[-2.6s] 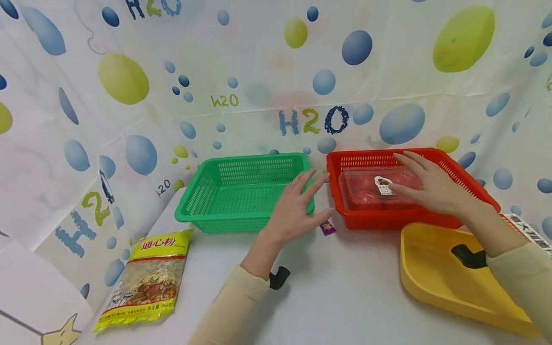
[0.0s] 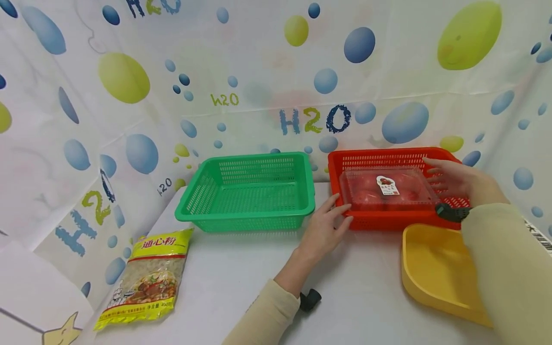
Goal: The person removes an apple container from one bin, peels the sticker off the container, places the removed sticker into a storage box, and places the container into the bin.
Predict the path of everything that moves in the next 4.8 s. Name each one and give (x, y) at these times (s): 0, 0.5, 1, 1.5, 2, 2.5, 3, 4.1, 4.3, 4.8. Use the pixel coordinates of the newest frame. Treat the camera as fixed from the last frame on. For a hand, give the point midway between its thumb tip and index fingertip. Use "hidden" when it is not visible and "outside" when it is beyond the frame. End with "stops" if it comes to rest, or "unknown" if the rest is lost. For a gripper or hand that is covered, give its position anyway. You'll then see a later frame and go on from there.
clear plastic container of red fruit: (386, 189) (387, 190) (385, 192) (387, 193) (392, 181) (398, 173) (394, 166) (341, 189) (333, 196) (317, 211)
white sticker with fruit picture: (387, 185) (388, 186) (386, 188) (384, 185) (387, 172) (391, 162) (389, 154) (339, 176) (331, 181) (314, 199)

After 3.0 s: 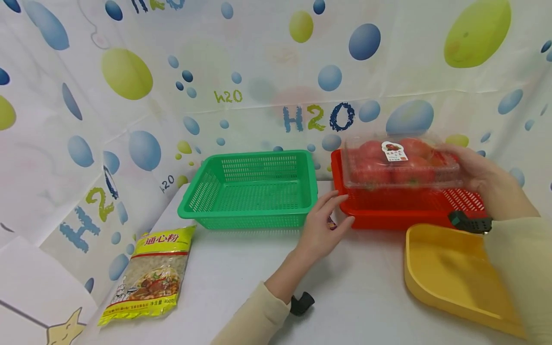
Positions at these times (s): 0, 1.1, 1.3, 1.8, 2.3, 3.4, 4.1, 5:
clear plastic container of red fruit: (400, 163) (348, 186) (339, 193) (323, 207) (317, 229) (315, 262) (316, 265) (316, 266)
white sticker with fruit picture: (394, 151) (345, 173) (337, 178) (320, 196) (314, 216) (313, 249) (313, 253) (315, 256)
left hand: (344, 207) (277, 176) (272, 178) (257, 189) (252, 206) (256, 239) stops
right hand: (423, 147) (386, 165) (379, 170) (361, 189) (357, 214) (355, 244) (349, 246) (361, 236)

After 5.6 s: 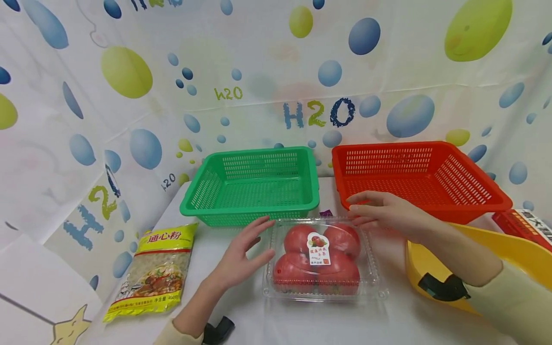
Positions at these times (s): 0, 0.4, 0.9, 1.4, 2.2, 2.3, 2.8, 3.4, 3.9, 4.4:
white sticker with fruit picture: (318, 249) (318, 249) (318, 249) (319, 250) (318, 249) (318, 249) (318, 248) (331, 234) (373, 233) (413, 241)
right hand: (343, 209) (318, 217) (305, 229) (306, 235) (306, 237) (306, 238) (307, 236) (323, 221) (365, 220) (406, 227)

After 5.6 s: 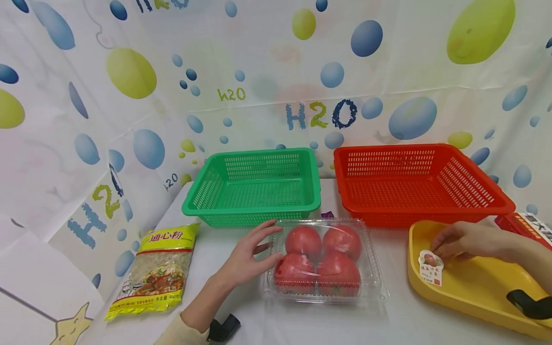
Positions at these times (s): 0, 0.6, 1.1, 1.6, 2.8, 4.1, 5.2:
clear plastic container of red fruit: (322, 260) (322, 260) (322, 260) (322, 260) (322, 259) (315, 254) (297, 186)
left hand: (275, 242) (275, 241) (270, 236) (266, 236) (266, 246) (255, 233) (232, 178)
right hand: (429, 250) (412, 223) (379, 217) (363, 226) (357, 244) (359, 233) (333, 170)

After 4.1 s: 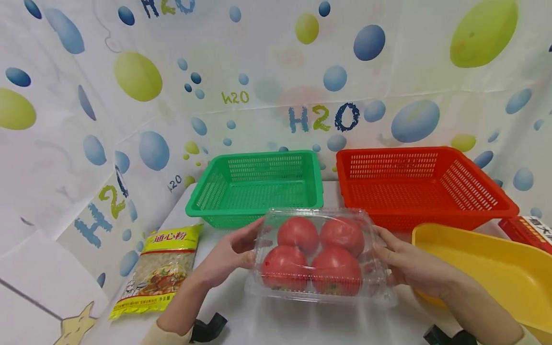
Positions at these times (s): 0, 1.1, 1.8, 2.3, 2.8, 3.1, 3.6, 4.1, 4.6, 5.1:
clear plastic container of red fruit: (317, 255) (300, 188) (290, 169) (280, 159) (269, 156) (264, 156) (259, 170) (254, 186) (248, 192) (248, 192)
left hand: (257, 234) (235, 180) (222, 205) (208, 218) (202, 214) stops
right hand: (361, 234) (335, 172) (321, 153) (308, 143) (297, 142) (289, 142) (280, 153) (271, 173) (270, 184) (270, 181)

